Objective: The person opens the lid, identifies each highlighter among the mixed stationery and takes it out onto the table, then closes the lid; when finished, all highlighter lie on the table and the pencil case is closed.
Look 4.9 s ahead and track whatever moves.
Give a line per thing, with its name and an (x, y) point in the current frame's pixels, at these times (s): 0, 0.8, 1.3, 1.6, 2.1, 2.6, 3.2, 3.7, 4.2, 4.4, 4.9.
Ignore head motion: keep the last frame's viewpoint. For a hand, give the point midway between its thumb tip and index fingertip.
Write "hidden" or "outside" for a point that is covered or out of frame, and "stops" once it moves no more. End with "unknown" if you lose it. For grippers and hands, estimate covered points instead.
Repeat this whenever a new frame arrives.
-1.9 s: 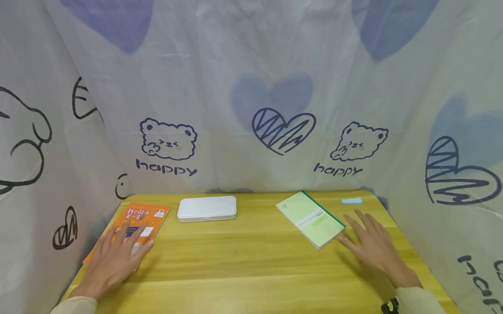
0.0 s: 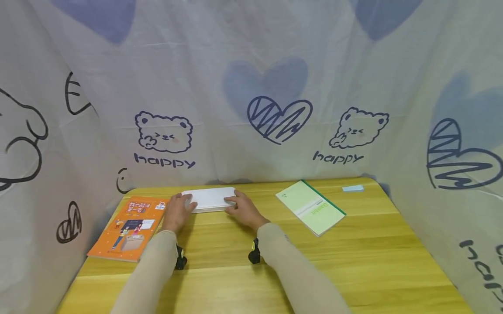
white pencil case: (209, 200) (213, 215) (211, 234) (209, 246) (208, 250) (205, 254) (206, 257) (205, 256) (205, 250) (206, 245) (207, 246)
left hand: (195, 197) (199, 212) (196, 232) (194, 243) (197, 251) (195, 255) (191, 243) (175, 232) (190, 253) stops
right hand: (225, 201) (233, 210) (232, 231) (232, 243) (227, 248) (224, 252) (232, 242) (242, 243) (239, 234) (241, 229) (222, 247)

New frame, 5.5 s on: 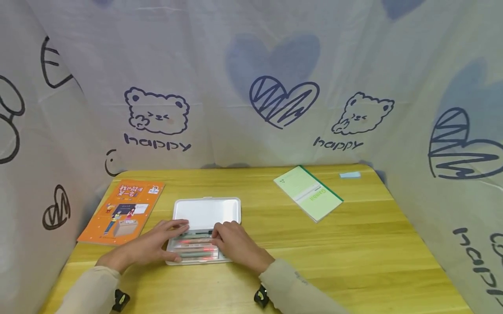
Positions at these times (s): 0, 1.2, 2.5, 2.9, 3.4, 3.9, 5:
orange highlighter: (196, 241) (266, 228) (273, 240) stops
right hand: (213, 236) (277, 226) (284, 236) (278, 229) (223, 239) (215, 239) (209, 235)

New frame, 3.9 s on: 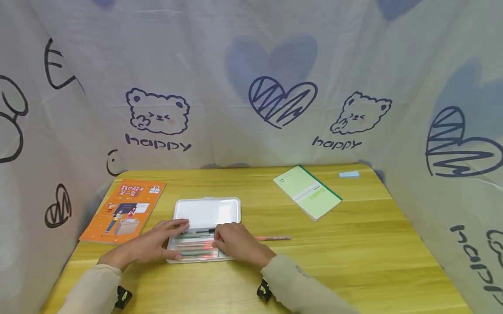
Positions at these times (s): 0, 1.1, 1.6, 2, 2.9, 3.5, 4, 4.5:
orange highlighter: (196, 244) (191, 241) (247, 223) (308, 221) (319, 240) stops
right hand: (215, 237) (209, 234) (261, 219) (316, 218) (324, 234) (325, 234) (320, 220) (251, 218)

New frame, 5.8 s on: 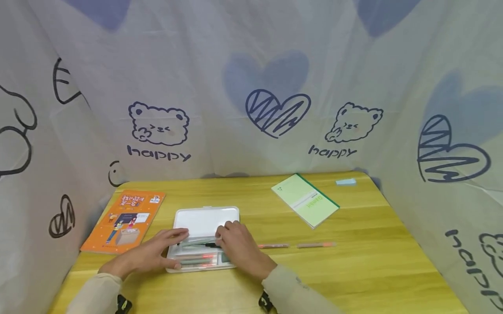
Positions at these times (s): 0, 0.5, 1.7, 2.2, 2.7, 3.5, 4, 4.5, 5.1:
green highlighter: (200, 240) (269, 236) (267, 257) stops
green highlighter: (195, 261) (195, 261) (195, 261) (195, 261) (195, 261) (192, 261) (264, 231) (318, 253) (319, 257)
right hand: (218, 235) (281, 234) (282, 253) (251, 246) (210, 256) (206, 254) (278, 227) (326, 247) (327, 252)

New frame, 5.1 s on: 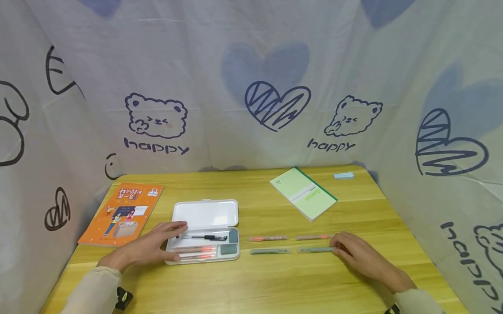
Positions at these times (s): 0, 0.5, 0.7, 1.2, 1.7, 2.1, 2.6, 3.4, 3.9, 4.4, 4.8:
orange highlighter: (195, 257) (195, 257) (195, 257) (195, 257) (195, 257) (192, 258) (192, 256) (338, 215) (360, 233) stops
right hand: (325, 244) (324, 244) (321, 238) (253, 229) (212, 249) (208, 252) (207, 250) (346, 213) (366, 230) (363, 229) (361, 228)

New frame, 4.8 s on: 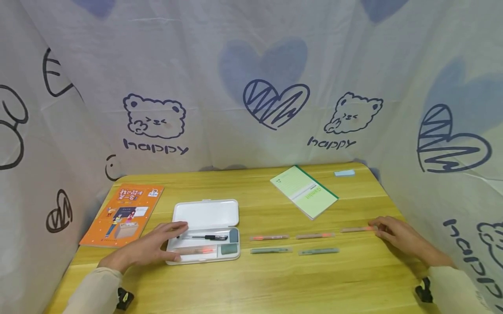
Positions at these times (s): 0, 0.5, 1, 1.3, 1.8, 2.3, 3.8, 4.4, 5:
orange highlighter: (194, 251) (194, 251) (194, 251) (194, 251) (194, 251) (194, 251) (193, 252) (198, 246) (269, 209)
right hand: (363, 226) (362, 227) (364, 227) (364, 228) (364, 226) (337, 203) (210, 246) (216, 233) (281, 204)

